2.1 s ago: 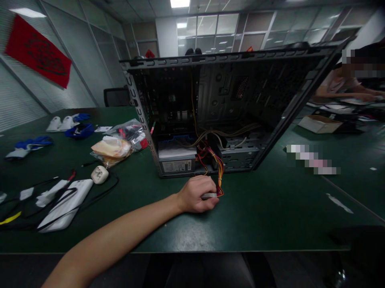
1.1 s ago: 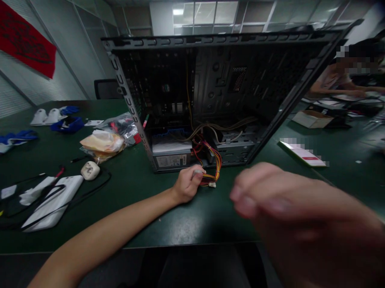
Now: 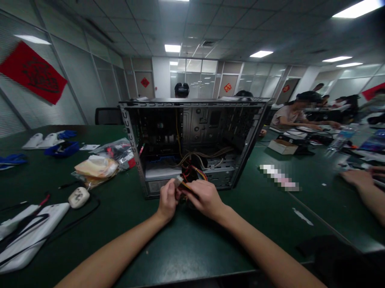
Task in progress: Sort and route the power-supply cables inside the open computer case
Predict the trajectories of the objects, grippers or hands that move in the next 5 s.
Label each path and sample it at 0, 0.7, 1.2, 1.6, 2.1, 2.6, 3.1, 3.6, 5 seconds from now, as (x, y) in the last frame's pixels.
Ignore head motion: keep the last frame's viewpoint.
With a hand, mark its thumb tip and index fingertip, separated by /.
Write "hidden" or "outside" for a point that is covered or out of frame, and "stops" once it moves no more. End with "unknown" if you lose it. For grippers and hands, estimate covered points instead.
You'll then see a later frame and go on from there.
multicolored power cable bundle with wide white connector: (184, 185) (161, 143) (160, 144) (157, 144) (167, 154) (183, 182) (190, 216) (193, 211) (198, 189)
left hand: (173, 181)/(180, 191) (181, 184)/(185, 200) (183, 185)/(185, 200) (182, 183)/(182, 197) (167, 164)/(175, 165) (181, 184)/(191, 195) (197, 212)/(205, 205) (201, 216)/(207, 197) (194, 194)/(202, 187)
right hand: (184, 191)/(183, 190) (159, 144)/(162, 144) (158, 143)/(162, 146) (154, 141)/(161, 145) (175, 165)/(176, 164) (201, 203)/(199, 190) (194, 213)/(190, 198) (192, 213)/(189, 209) (197, 195)/(198, 200)

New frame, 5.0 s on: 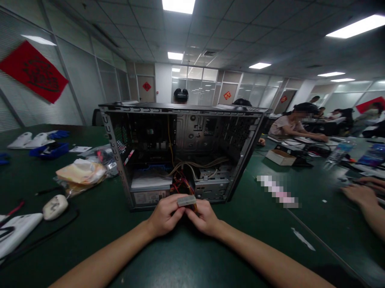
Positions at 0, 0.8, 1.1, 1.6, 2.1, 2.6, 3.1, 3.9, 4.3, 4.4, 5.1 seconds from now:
multicolored power cable bundle with wide white connector: (188, 204) (189, 196) (190, 195) (190, 194) (189, 195) (189, 194) (189, 197) stops
left hand: (183, 210)/(193, 202) (187, 201)/(191, 199) (188, 199)/(191, 201) (189, 199)/(192, 201) (189, 197)/(193, 196) (188, 197)/(194, 194) (188, 199)/(193, 194) stops
right hand: (186, 211)/(187, 217) (191, 201)/(190, 209) (191, 200)/(189, 209) (193, 200)/(188, 210) (192, 199)/(188, 208) (193, 197)/(188, 206) (192, 200)/(188, 210) (193, 199)/(188, 201) (192, 200)/(188, 202) (193, 200)/(188, 201) (193, 200)/(191, 201)

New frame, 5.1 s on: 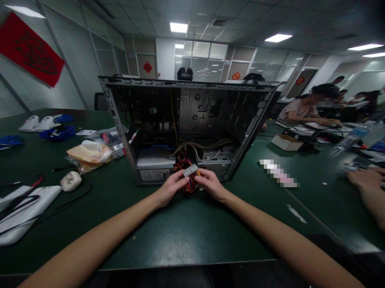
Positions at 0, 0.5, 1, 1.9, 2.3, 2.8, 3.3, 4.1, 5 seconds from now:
multicolored power cable bundle with wide white connector: (192, 176) (192, 177) (192, 177) (193, 177) (190, 178) (186, 183) (184, 177) (183, 182) (151, 136)
left hand: (190, 178)/(194, 173) (189, 179)/(195, 171) (190, 179)/(194, 173) (190, 179)/(196, 175) (191, 180)/(195, 175) (195, 192)/(191, 188) (188, 182)/(192, 184) (186, 179)/(187, 184) (194, 188)/(185, 200)
right hand: (195, 177)/(192, 179) (196, 177)/(191, 180) (195, 177)/(193, 182) (196, 178)/(192, 182) (193, 179)/(192, 185) (190, 197)/(193, 197) (189, 191)/(184, 179) (185, 202)/(189, 198) (155, 144)/(158, 144)

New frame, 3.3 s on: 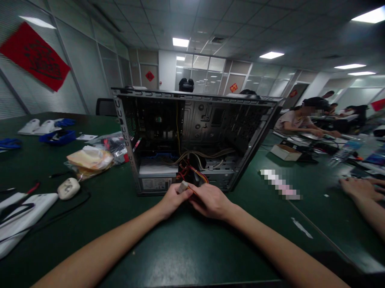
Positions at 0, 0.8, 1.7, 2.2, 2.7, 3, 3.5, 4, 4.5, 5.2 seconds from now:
multicolored power cable bundle with wide white connector: (187, 186) (186, 192) (156, 145) (158, 141) (158, 142) (155, 142) (155, 140) (165, 151) (165, 151) (163, 164)
yellow and black cable with small white connector: hidden hidden (198, 195) hidden hidden hidden hidden hidden hidden (181, 196)
left hand: (193, 193)/(196, 194) (190, 189)/(190, 195) (198, 199)/(189, 212) (195, 200)/(188, 213) (194, 200)/(189, 213) (193, 201)/(188, 213) (193, 196)/(191, 201) (173, 171)/(181, 161) (173, 172)/(179, 160) (159, 157)/(172, 171)
right hand: (193, 202)/(188, 189) (189, 214)/(192, 209) (160, 153)/(162, 153) (157, 144)/(158, 143) (157, 144)/(160, 143) (154, 143)/(156, 142) (153, 142)/(156, 142) (180, 198)/(178, 190) (179, 208)/(175, 203) (183, 203)/(183, 202)

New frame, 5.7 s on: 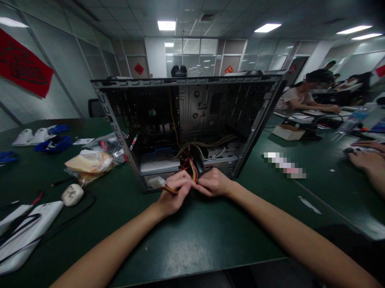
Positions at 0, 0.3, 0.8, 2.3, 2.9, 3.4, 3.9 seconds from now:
multicolored power cable bundle with wide white connector: (175, 190) (177, 193) (170, 191) (168, 188) (165, 184) (168, 186) (167, 188)
yellow and black cable with small white connector: (189, 190) (191, 191) (195, 192) (183, 205) (184, 205) (191, 181) hidden
left hand: (192, 182)/(199, 191) (194, 200)/(193, 185) (187, 197)/(191, 192) (184, 190)/(187, 187) (178, 184)/(181, 177) (176, 180)/(182, 174) (172, 193)/(182, 183)
right hand: (195, 187)/(201, 189) (199, 187)/(199, 182) (202, 203)/(202, 192) (188, 219)/(185, 207) (185, 225)/(176, 202) (188, 183)/(183, 195) (188, 179)/(188, 188)

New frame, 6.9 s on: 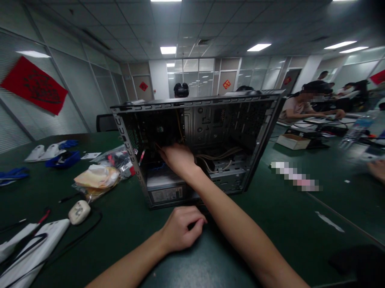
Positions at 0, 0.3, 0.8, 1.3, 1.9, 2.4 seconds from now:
multicolored power cable bundle with wide white connector: (162, 150) (162, 149) (159, 149) (177, 161) (213, 221) (209, 228)
left hand: (202, 221)/(207, 227) (202, 223)/(207, 228) (201, 220)/(207, 223) (166, 177)/(181, 176) (203, 222)/(213, 213) (201, 222)/(216, 217)
right hand: (161, 152)/(165, 153) (162, 151)/(167, 153) (158, 150)/(163, 154) (152, 200)/(158, 197) (308, 161)/(304, 159) (315, 185)/(301, 172)

